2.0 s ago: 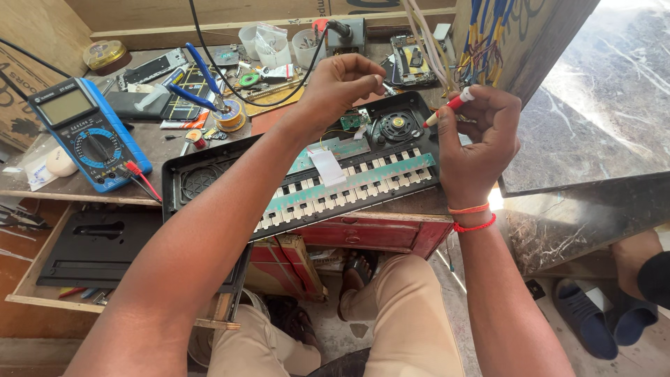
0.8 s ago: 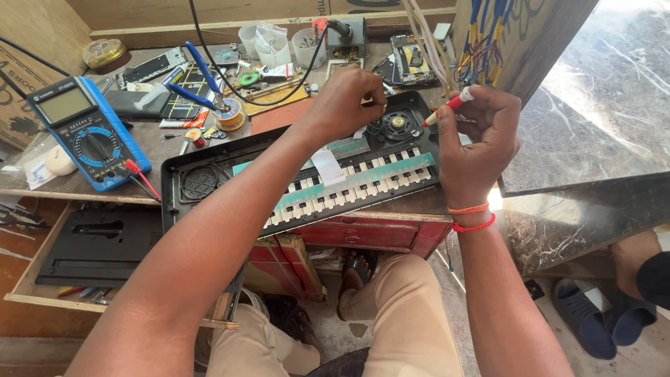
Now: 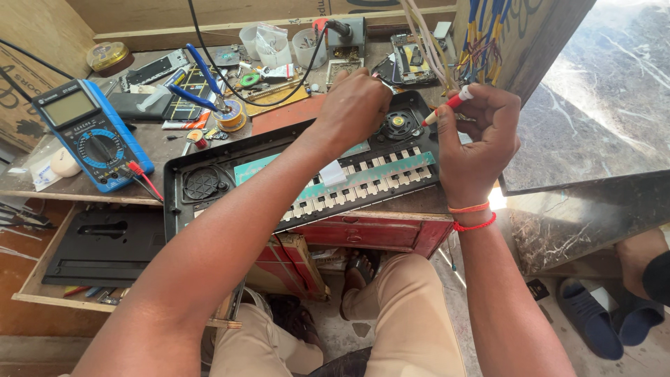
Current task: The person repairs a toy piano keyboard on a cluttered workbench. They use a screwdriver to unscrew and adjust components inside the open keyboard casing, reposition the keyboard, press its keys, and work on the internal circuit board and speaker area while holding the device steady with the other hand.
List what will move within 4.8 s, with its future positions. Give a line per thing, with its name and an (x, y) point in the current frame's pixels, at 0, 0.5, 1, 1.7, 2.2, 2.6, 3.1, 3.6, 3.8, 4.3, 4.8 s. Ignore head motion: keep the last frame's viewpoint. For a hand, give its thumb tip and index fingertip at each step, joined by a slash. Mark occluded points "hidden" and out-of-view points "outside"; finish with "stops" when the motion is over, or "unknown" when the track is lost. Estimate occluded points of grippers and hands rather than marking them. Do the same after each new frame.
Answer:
red and cream screwdriver: (444, 109) (462, 92) (484, 115) (486, 127) (480, 140) (474, 139) (466, 138) (427, 125) (403, 110) (410, 108) (414, 107)
left hand: (374, 109)/(377, 113) (395, 91)/(394, 94) (404, 106)/(401, 108) (402, 118)/(400, 120) (395, 129)/(394, 130) (390, 135)/(391, 134) (380, 140)/(386, 138) (377, 138)/(384, 134) (377, 136)/(381, 129) (380, 132)/(384, 114) (383, 133)/(384, 115)
right hand: (440, 107)/(468, 95) (461, 88)/(489, 77) (484, 111)/(518, 99) (484, 121)/(521, 112) (477, 134)/(513, 126) (471, 135)/(507, 125) (465, 136)/(499, 128) (430, 125)/(459, 115) (408, 104)/(427, 95) (416, 104)/(436, 92) (418, 108)/(439, 93)

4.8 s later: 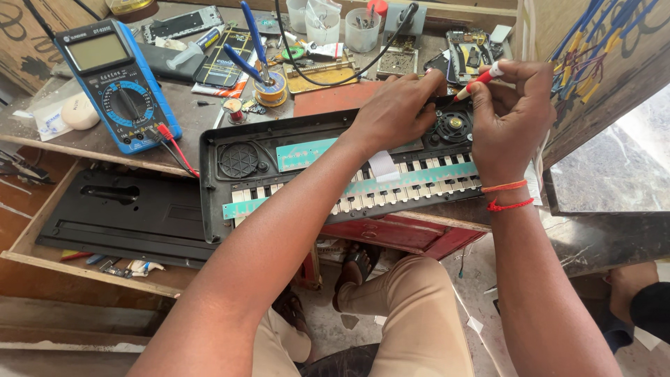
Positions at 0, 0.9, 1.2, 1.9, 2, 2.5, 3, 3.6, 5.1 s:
red and cream screwdriver: (473, 85) (462, 73) (462, 73) (463, 72) (464, 75) (464, 77) stops
right hand: (476, 87)/(503, 75) (462, 56)/(482, 49) (464, 64)/(484, 55) (464, 76)/(485, 60) (458, 69)/(485, 55) (456, 68)/(486, 51) (452, 65)/(487, 53) (455, 73)/(484, 59) (453, 71)/(487, 70)

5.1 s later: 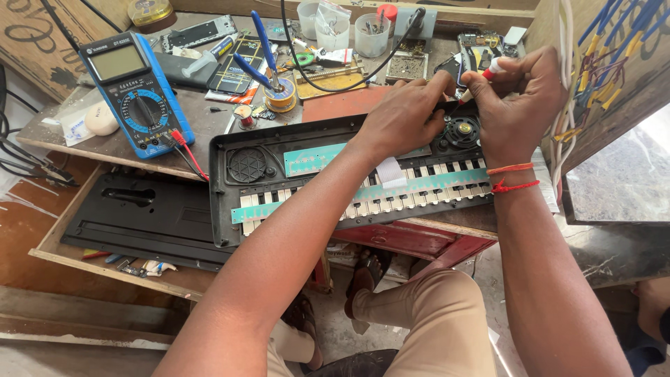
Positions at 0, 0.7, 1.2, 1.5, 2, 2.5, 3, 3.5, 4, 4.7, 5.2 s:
red and cream screwdriver: (476, 84) (471, 82) (473, 80) (469, 73) (459, 79) (480, 69) (549, 138) (553, 148) (549, 145) (544, 147) (544, 151)
left hand: (440, 113)/(446, 90) (438, 114)/(443, 90) (438, 113)/(445, 89) (439, 112)/(446, 88) (440, 112)/(444, 87) (440, 113)/(443, 89) (366, 142)/(351, 108) (269, 219)/(223, 171) (260, 233)/(200, 188) (246, 255)/(202, 196) (230, 241)/(206, 198)
right hand: (468, 74)/(503, 73) (474, 69)/(497, 68) (473, 67)/(499, 63) (466, 74)/(495, 59) (458, 81)/(479, 69) (477, 64)/(511, 52) (549, 134)/(598, 129) (559, 141)/(598, 136) (553, 139)/(591, 132) (547, 136)/(585, 131) (544, 137)/(588, 138)

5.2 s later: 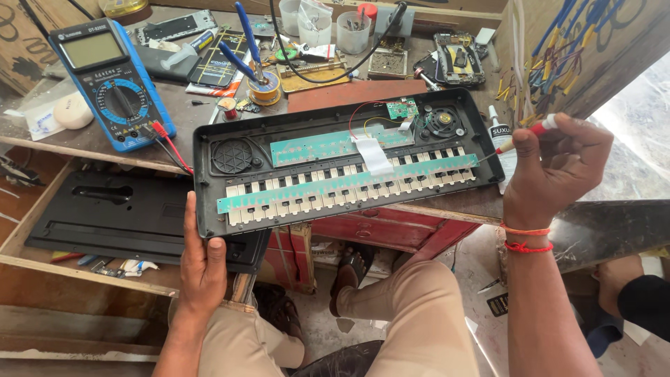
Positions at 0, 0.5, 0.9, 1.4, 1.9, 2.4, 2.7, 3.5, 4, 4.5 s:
left hand: (217, 238)/(190, 196) (216, 239)/(190, 197) (217, 239)/(190, 196) (415, 220)/(404, 168) (478, 201)/(474, 159) (478, 191)/(474, 148) stops
right hand: (519, 126)/(558, 126) (511, 126)/(556, 119) (514, 121)/(546, 121) (519, 121)/(545, 121) (524, 126)/(556, 123) (512, 132)/(550, 122) (514, 132)/(548, 119) (514, 130)/(553, 122) (528, 124)/(568, 123) (529, 124)/(569, 121)

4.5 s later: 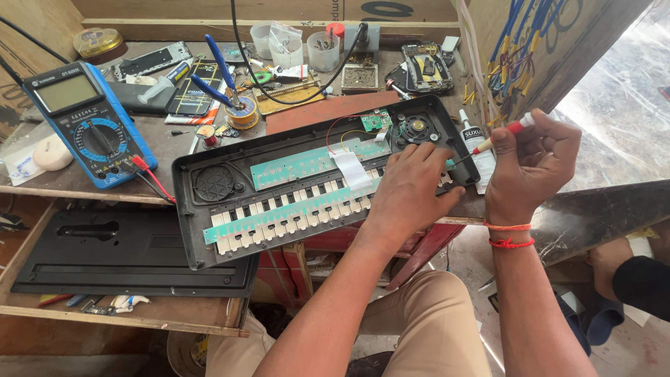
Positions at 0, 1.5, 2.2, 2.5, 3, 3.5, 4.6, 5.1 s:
red and cream screwdriver: (496, 138) (487, 140) (489, 140) (488, 140) (486, 139) (485, 138) (519, 136) (521, 137)
left hand: (458, 194)/(449, 157) (460, 194)/(449, 157) (458, 193)/(448, 157) (458, 193)/(448, 158) (459, 193)/(449, 156) (461, 187)/(449, 156) (450, 163)/(444, 159) (449, 156)/(448, 150)
right hand: (497, 126)/(533, 120) (479, 134)/(517, 124) (489, 135)/(523, 124) (489, 132)/(519, 121) (491, 135)/(518, 122) (484, 133)/(517, 120) (523, 130)/(554, 129) (528, 128)/(560, 125)

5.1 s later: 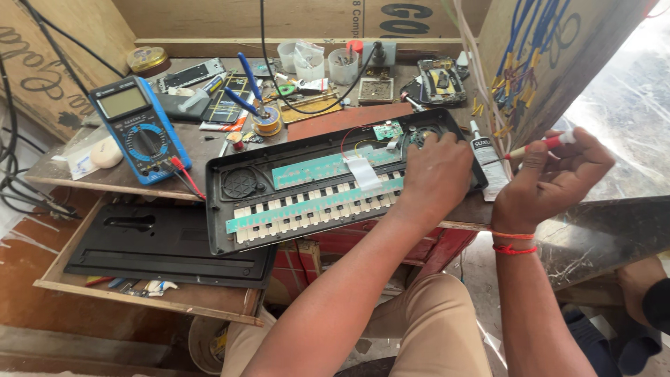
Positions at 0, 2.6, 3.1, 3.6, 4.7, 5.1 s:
red and cream screwdriver: (531, 149) hidden hidden hidden (292, 191) (248, 199)
open black toy piano keyboard: (343, 181) (363, 173) stops
left hand: (461, 166)/(460, 161) (217, 295)/(204, 275) (219, 294)/(204, 281) (219, 253)/(196, 243) (271, 240)/(221, 206) (273, 243)/(218, 208)

